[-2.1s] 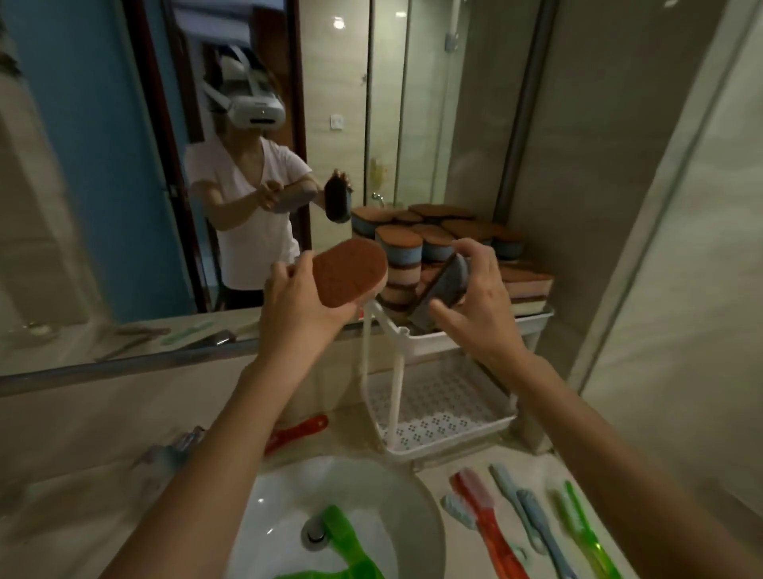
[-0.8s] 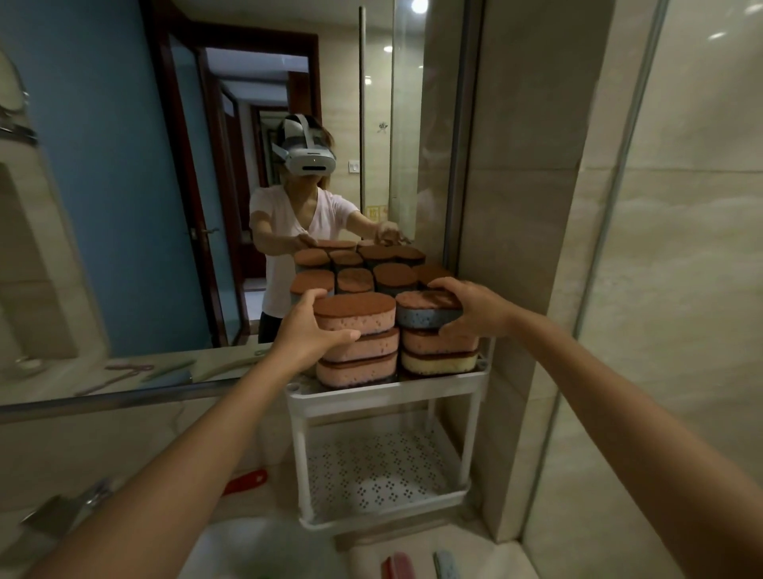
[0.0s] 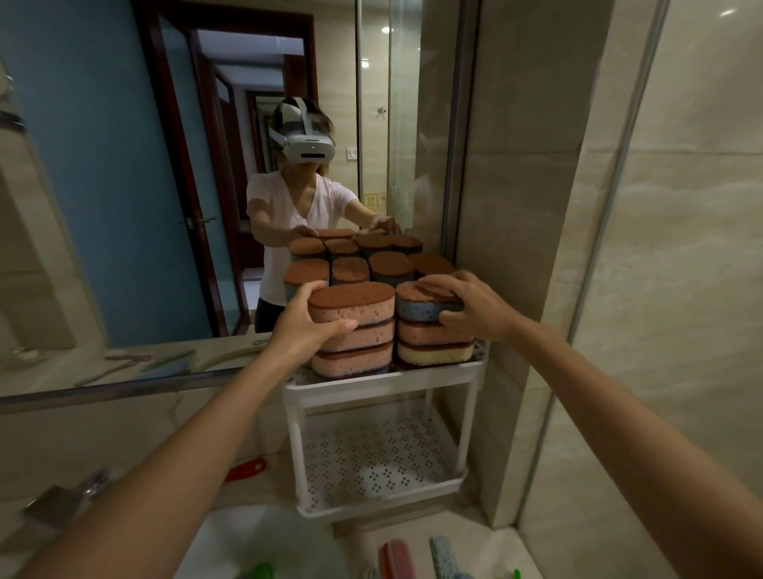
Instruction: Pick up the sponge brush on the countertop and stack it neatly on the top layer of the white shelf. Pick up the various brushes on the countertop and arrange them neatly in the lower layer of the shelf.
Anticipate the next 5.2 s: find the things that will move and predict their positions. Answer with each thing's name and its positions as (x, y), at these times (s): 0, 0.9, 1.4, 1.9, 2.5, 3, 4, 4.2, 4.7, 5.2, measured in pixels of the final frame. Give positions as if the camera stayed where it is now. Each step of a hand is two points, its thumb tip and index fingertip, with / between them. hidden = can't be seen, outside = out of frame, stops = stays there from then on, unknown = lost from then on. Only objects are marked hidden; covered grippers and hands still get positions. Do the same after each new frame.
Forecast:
pink oval sponge with brown top: (352, 303) (367, 299) (367, 300) (350, 303) stops
left hand: (357, 317)/(328, 278) (376, 311)/(364, 270) (375, 321)/(366, 273) (279, 277)/(268, 280) (296, 276)/(290, 281) (186, 403)/(197, 387) outside outside outside outside
right hand: (435, 310)/(418, 274) (419, 330)/(411, 284) (414, 330)/(413, 282) (384, 310)/(387, 271) (376, 312)/(379, 274) (243, 453)/(246, 418) outside outside outside outside

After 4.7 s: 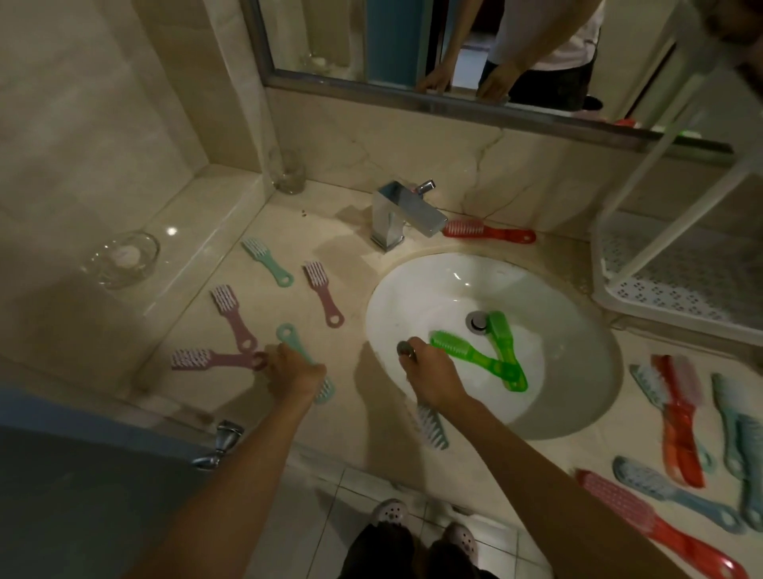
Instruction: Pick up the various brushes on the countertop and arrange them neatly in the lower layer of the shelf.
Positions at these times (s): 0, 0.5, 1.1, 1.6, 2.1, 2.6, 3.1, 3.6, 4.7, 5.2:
small mint-green brush: (426, 412) (464, 363) (716, 326) (685, 262) (646, 239) (639, 242) (662, 236) (636, 242) (622, 248) (614, 247)
small mint-green brush: (304, 361) (331, 338) (613, 310) (634, 309) (629, 306) (634, 299) (690, 291) (662, 264) (627, 261) (620, 257)
left hand: (322, 365)/(282, 350) (324, 352)/(320, 343) (618, 315)/(601, 311) (666, 287)/(636, 284) (655, 283)/(637, 284) (661, 281)/(654, 288) (695, 248)/(668, 265) (644, 282)/(631, 274) (638, 271)/(627, 269) (634, 268)/(614, 251)
right hand: (404, 351)/(407, 358) (473, 322)/(473, 333) outside (684, 280)/(669, 270) (634, 267)/(631, 271) (648, 264)/(631, 263) (728, 282)/(720, 272) (687, 288)/(675, 282) (642, 295)/(641, 281) (654, 283)/(632, 277)

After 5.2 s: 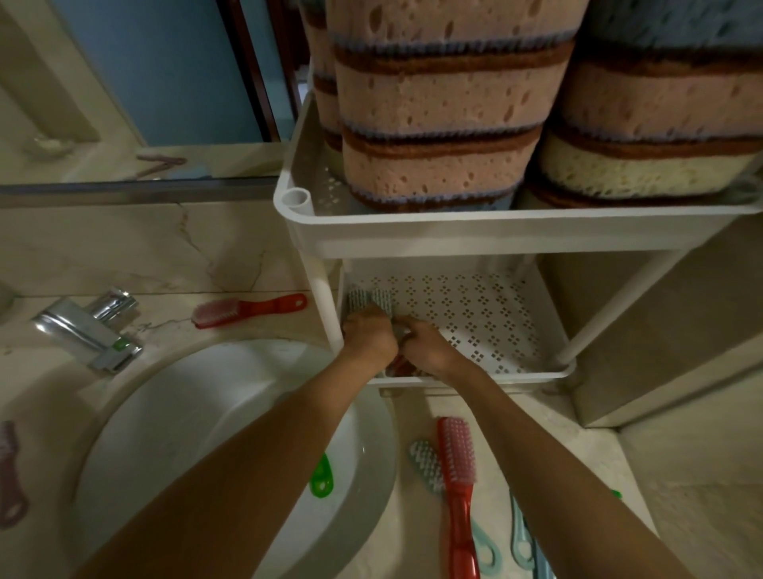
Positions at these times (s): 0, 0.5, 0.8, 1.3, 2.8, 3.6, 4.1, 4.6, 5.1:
small blue brush: outside outside outside outside (456, 367) (444, 340) (439, 335) (412, 311) (411, 324)
small blue brush: (541, 559) (541, 559) (541, 559) (546, 558) (528, 376) (474, 321) (473, 326) (435, 324) (431, 324)
left hand: (380, 325)/(365, 306) (375, 336)/(361, 311) (380, 377)/(389, 365) outside/(406, 547) (448, 343)/(423, 323) (431, 278)/(427, 282) (442, 325)/(438, 297) (415, 337)/(413, 336) (400, 340)/(400, 339)
right hand: (403, 338)/(389, 331) (403, 349)/(393, 331) (450, 375)/(437, 353) (470, 566)/(489, 545) (529, 410)/(529, 401) (482, 328)/(484, 318) (481, 334)/(480, 305) (452, 337)/(445, 333) (446, 345)/(443, 340)

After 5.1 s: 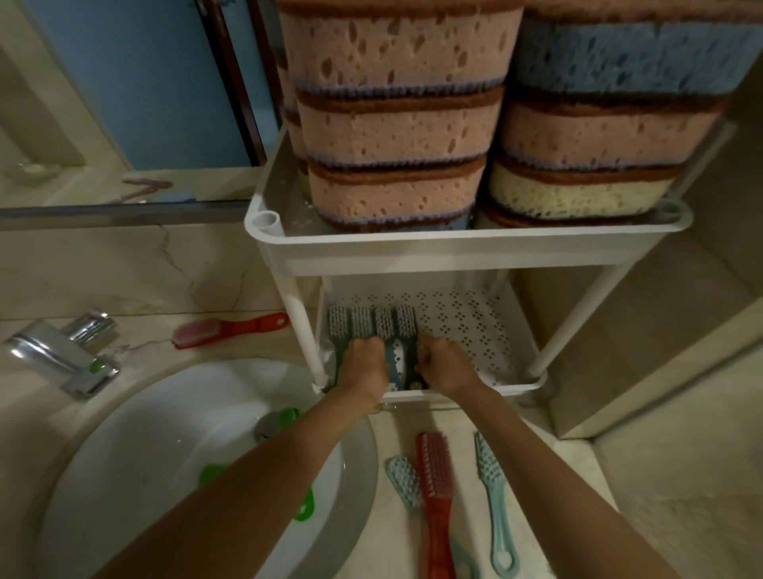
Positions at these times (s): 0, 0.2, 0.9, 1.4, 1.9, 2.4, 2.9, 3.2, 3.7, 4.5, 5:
small mint-green brush: (409, 492) (409, 492) (407, 488) (418, 488) (403, 514) (369, 464) (375, 355) (381, 349) (394, 339) (460, 344) (451, 337)
small mint-green brush: (495, 499) (495, 499) (496, 490) (491, 487) (495, 482) (479, 445) (458, 319) (435, 332) (435, 342) stops
large red brush: (438, 509) (438, 509) (438, 509) (455, 509) (464, 518) stops
left hand: (378, 355)/(378, 355) (375, 357)/(376, 362) (422, 521)/(408, 501) (445, 509)/(438, 536) (419, 516)/(377, 471) (370, 470)/(363, 468) (369, 350)/(378, 359) (379, 344)/(380, 345) (391, 337)/(393, 331) (420, 354)/(426, 358) (421, 373)/(421, 359)
right hand: (423, 360)/(420, 355) (424, 369)/(415, 365) (507, 525)/(512, 519) (497, 513)/(512, 520) (527, 528)/(527, 504) (516, 488)/(502, 463) (468, 343)/(465, 331) (444, 345)/(441, 336) (449, 357)/(449, 360) (476, 348)/(467, 331) (461, 357)/(448, 340)

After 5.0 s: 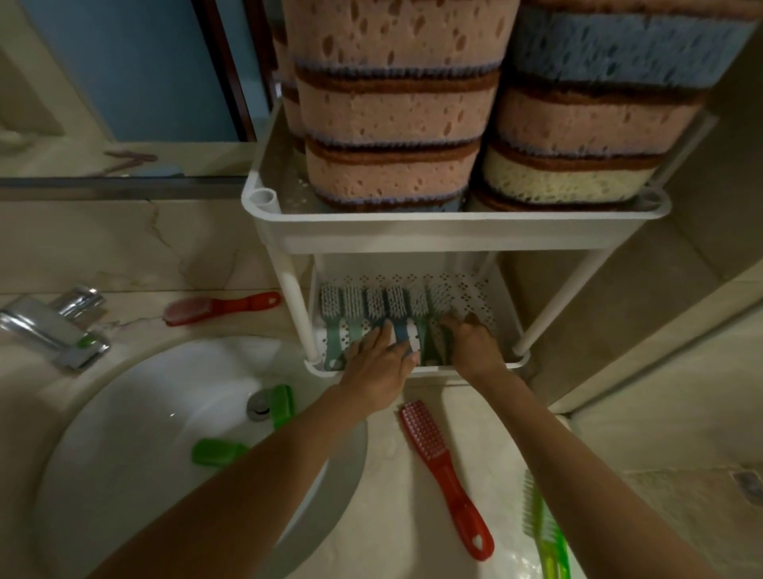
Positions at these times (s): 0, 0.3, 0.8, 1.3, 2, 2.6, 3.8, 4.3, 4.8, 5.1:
small mauve-pink brush: hidden hidden hidden outside outside outside (148, 442) (396, 347) (400, 325) (395, 317)
small mauve-pink brush: hidden outside outside outside outside outside (346, 390) (480, 326) (467, 311) (462, 310)
left hand: (412, 351)/(411, 338) (404, 358)/(390, 351) (384, 367)/(370, 343) (60, 540)/(86, 520) outside outside (251, 406)/(231, 428) (396, 354)/(403, 352) (394, 335)/(405, 333) (393, 320)/(399, 317)
right hand: (450, 337)/(438, 320) (444, 337)/(436, 334) (447, 357)/(436, 352) (168, 521)/(153, 514) outside outside (362, 444)/(354, 454) (487, 361)/(481, 365) (477, 331)/(483, 336) (464, 319)/(479, 313)

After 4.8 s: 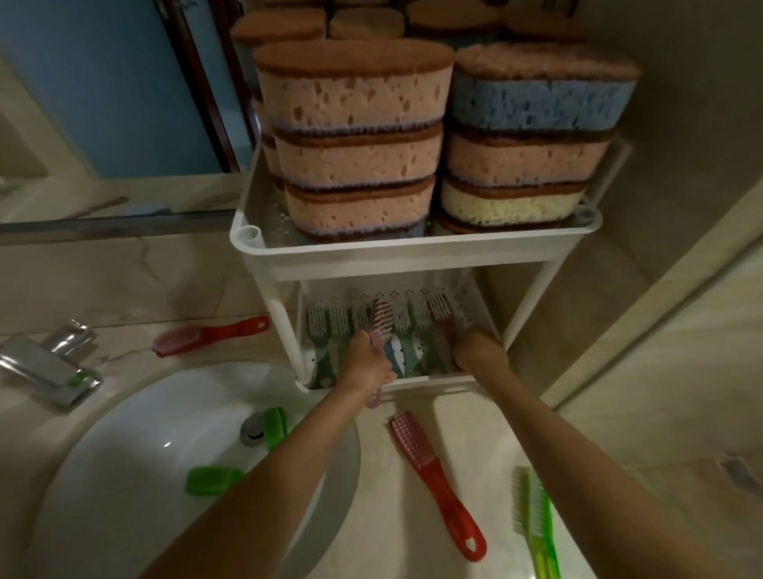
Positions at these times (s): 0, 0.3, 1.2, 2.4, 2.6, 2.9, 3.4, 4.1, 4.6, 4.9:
small mauve-pink brush: (379, 340) (375, 334) (374, 327) (460, 316) (461, 314) (459, 315) (446, 339) hidden hidden hidden
left hand: (377, 350)/(387, 348) (376, 336)/(381, 333) (386, 329)/(387, 320) (391, 337)/(390, 329) (386, 346)/(388, 336) (384, 351)/(389, 343) (313, 401)/(321, 390) outside outside outside
right hand: (455, 341)/(462, 346) (444, 330)/(457, 324) (431, 338)/(428, 333) (461, 338)/(465, 331) (458, 342)/(462, 340) (459, 348)/(464, 340) (360, 393)/(354, 380) outside outside outside

